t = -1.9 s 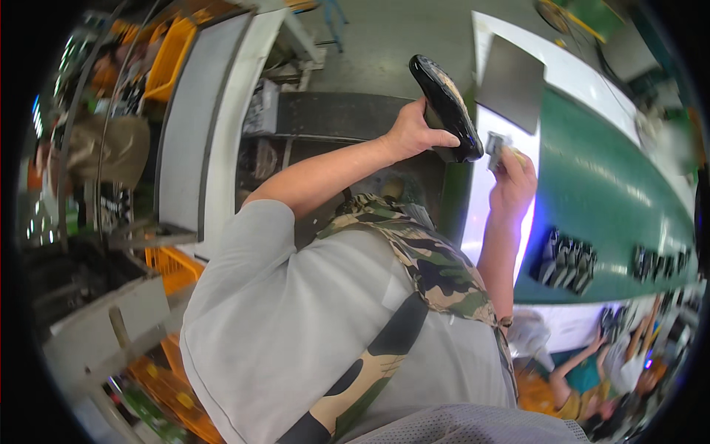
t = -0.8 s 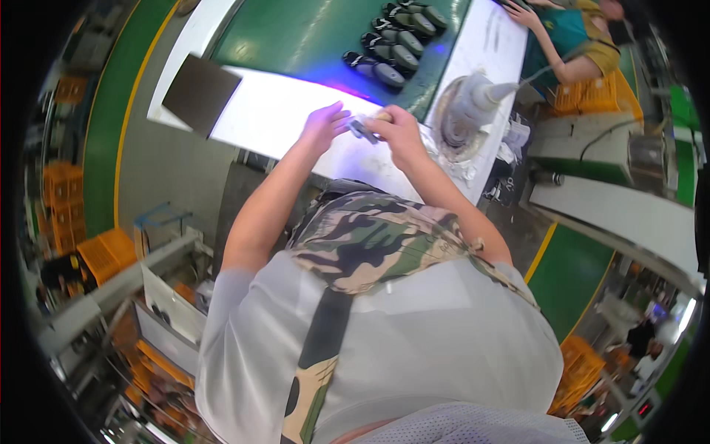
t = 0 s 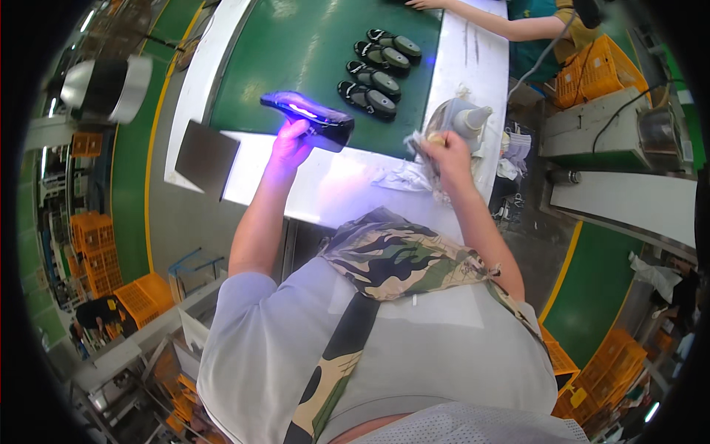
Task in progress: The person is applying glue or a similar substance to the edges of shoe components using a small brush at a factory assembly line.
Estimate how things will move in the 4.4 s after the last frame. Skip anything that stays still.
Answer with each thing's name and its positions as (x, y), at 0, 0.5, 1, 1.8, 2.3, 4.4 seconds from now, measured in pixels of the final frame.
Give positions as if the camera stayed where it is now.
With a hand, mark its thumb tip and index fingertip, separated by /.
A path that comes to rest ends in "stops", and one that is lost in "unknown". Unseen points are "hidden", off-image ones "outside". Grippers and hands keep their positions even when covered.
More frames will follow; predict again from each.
small brush with cloth: (425, 144) (307, 112) (287, 137) (290, 117) (288, 147) (272, 202)
glossy black shoe on last: (311, 119) (276, 190) (268, 177) (280, 175) (272, 177) (246, 409)
left hand: (306, 125)/(312, 103) (276, 173)/(271, 156) (270, 164)/(259, 146) (288, 195)/(292, 162) (269, 170)/(284, 158) (234, 406)/(236, 411)
right hand: (423, 143)/(431, 142) (307, 119)/(314, 107) (286, 139)/(293, 129) (294, 121)/(299, 111) (290, 148)/(297, 139) (268, 196)/(269, 194)

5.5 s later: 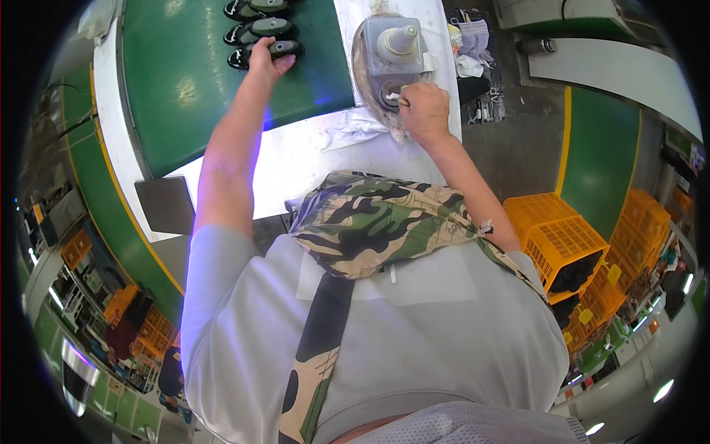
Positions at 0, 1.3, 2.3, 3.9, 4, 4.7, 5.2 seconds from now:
small brush with cloth: (399, 99) (366, 86) (200, 224) (213, 231) (215, 233) (230, 245) (221, 260)
glossy black shoe on last: (265, 53) (219, 152) (219, 226) (222, 228) (222, 228) (228, 238) (224, 277)
left hand: (274, 38)/(281, 45) (239, 148)/(208, 136) (216, 232)/(189, 238) (216, 250)/(221, 224) (214, 249)/(219, 224) (212, 260)/(214, 240) (220, 298)/(212, 282)
right hand: (407, 102)/(405, 100) (371, 87)/(376, 81) (202, 226)/(197, 212) (217, 231)/(214, 221) (218, 232)/(215, 222) (236, 245)/(231, 239) (221, 261)/(215, 252)

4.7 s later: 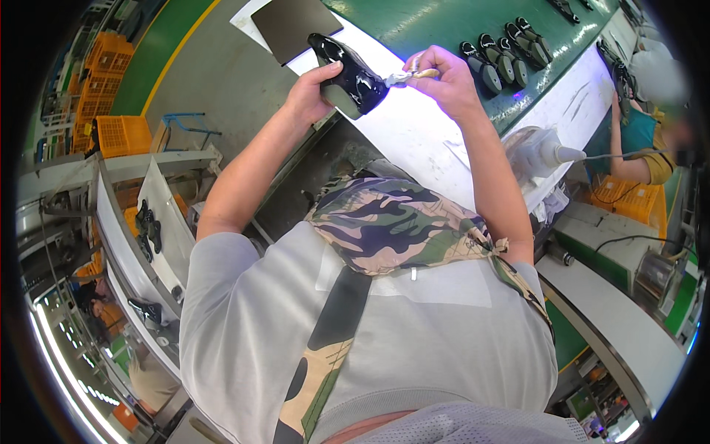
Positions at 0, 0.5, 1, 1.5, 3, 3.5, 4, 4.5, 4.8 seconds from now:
small brush with cloth: (408, 75) (360, 71) (294, 92) (362, 93) (539, 121) (466, 32) (451, 41) (489, 29) (484, 34)
glossy black shoe on last: (348, 79) (296, 87) (211, 123) (94, 256) hidden hidden hidden hidden hidden
glossy black shoe on last: (481, 69) (481, 69) (481, 69) (481, 69) (464, 35) (406, 68) (406, 60) (432, 64) (431, 65)
left hand: (337, 64)/(350, 63) (285, 85)/(295, 73) (228, 129)/(208, 115) (83, 246)/(86, 248) (467, 52)/(470, 32) (409, 55)/(423, 36) (402, 55)/(422, 29) (418, 86)/(436, 55) (431, 75)/(443, 60)
right hand: (409, 81)/(422, 76) (361, 71)/(371, 63) (297, 86)/(299, 81) (366, 84)/(365, 82) (540, 120)/(544, 123) (468, 34)/(477, 35) (454, 39)/(461, 38) (488, 33)/(499, 35) (481, 36)/(492, 39)

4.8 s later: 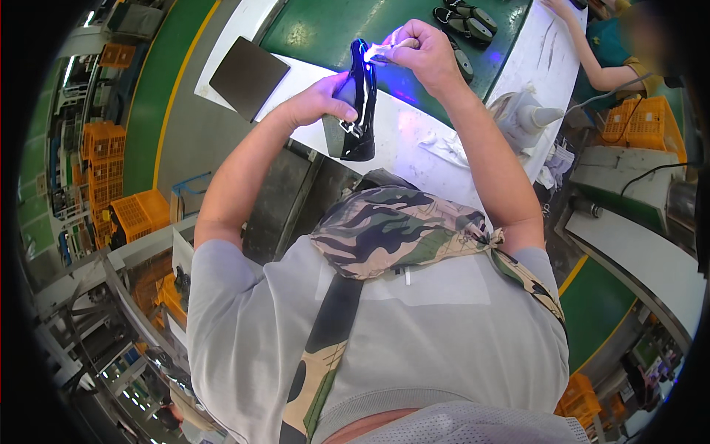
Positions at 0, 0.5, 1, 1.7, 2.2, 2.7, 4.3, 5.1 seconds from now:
small brush with cloth: (388, 49) (373, 78) (367, 95) (292, 142) (271, 150) (291, 138) (458, 74) (323, 101)
glossy black shoe on last: (354, 104) (345, 104) (311, 119) (224, 186) (108, 260) hidden hidden hidden
glossy black shoe on last: (426, 64) (426, 64) (426, 64) (426, 64) (426, 64) (426, 64) (378, 100) (303, 138)
left hand: (355, 118)/(367, 89) (340, 94)/(357, 87) (298, 111)/(312, 100) (249, 173)/(235, 158) (101, 260)/(99, 256) (100, 283)/(95, 288) (397, 107)/(405, 80) (313, 129)/(302, 105)
right hand: (387, 52)/(399, 50) (373, 79)/(384, 74) (370, 98)/(375, 88) (286, 133)/(294, 128) (269, 141)/(271, 140) (290, 128)/(294, 126) (457, 76)/(467, 74) (322, 102)/(332, 88)

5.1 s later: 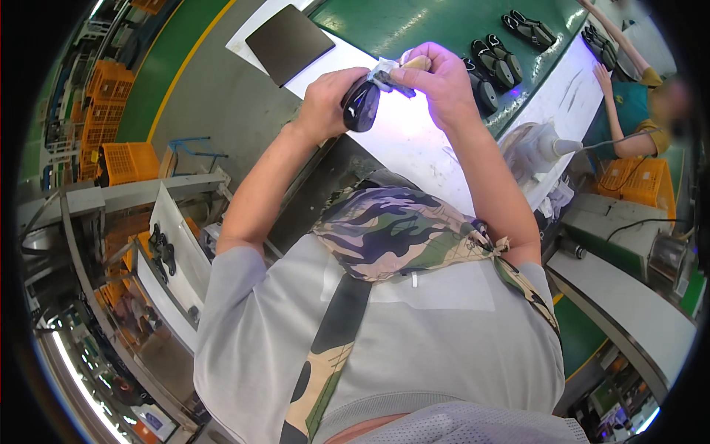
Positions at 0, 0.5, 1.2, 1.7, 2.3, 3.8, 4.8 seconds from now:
small brush with cloth: (396, 72) (394, 48) (377, 70) (357, 101) (341, 82) (233, 145) (497, 139)
glossy black shoe on last: (361, 102) (365, 108) (351, 117) (328, 102) (286, 98) (174, 325) hidden
glossy black shoe on last: (481, 87) (481, 87) (481, 87) (481, 87) (481, 87) (481, 87) (456, 96)
left hand: (366, 99)/(368, 72) (355, 140)/(360, 114) (349, 136)/(360, 114) (323, 104)/(340, 91) (274, 99)/(285, 82) (162, 316)/(166, 318) (460, 85)/(446, 98)
right hand: (397, 72)/(407, 65) (392, 49)/(404, 44) (377, 74)/(390, 69) (361, 104)/(370, 95) (340, 80)/(351, 74) (229, 138)/(231, 131) (499, 134)/(502, 139)

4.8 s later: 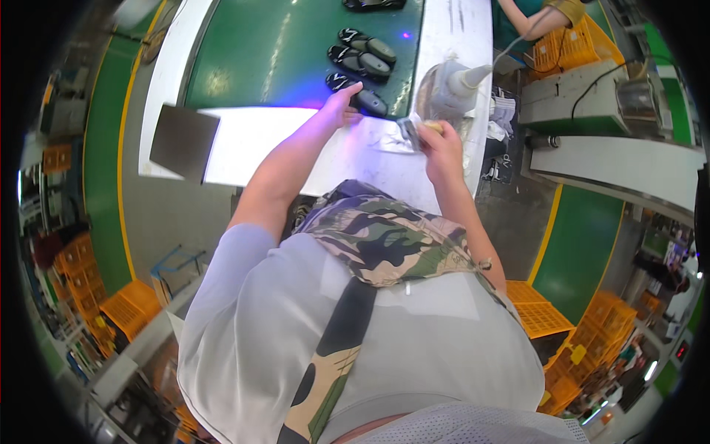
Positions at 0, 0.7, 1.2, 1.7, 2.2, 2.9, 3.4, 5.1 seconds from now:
small brush with cloth: (417, 130) (427, 95) (319, 62) (238, 137) (186, 169) (195, 208) (208, 219) (245, 188)
glossy black shoe on last: (357, 94) (338, 62) (272, 133) (225, 191) (216, 209) (207, 241) (198, 257) hidden
left hand: (355, 85)/(349, 100) (332, 70)/(337, 59) (286, 124)/(266, 97) (237, 173)/(217, 154) (240, 227)/(224, 196) (212, 238)/(213, 216) (194, 257)/(194, 239) (254, 418)/(256, 420)
right hand: (416, 125)/(421, 125) (428, 92)/(433, 93) (319, 67)/(328, 58) (240, 138)/(243, 124) (188, 174)/(188, 158) (198, 207)/(196, 197) (214, 224)/(210, 213) (241, 189)/(243, 180)

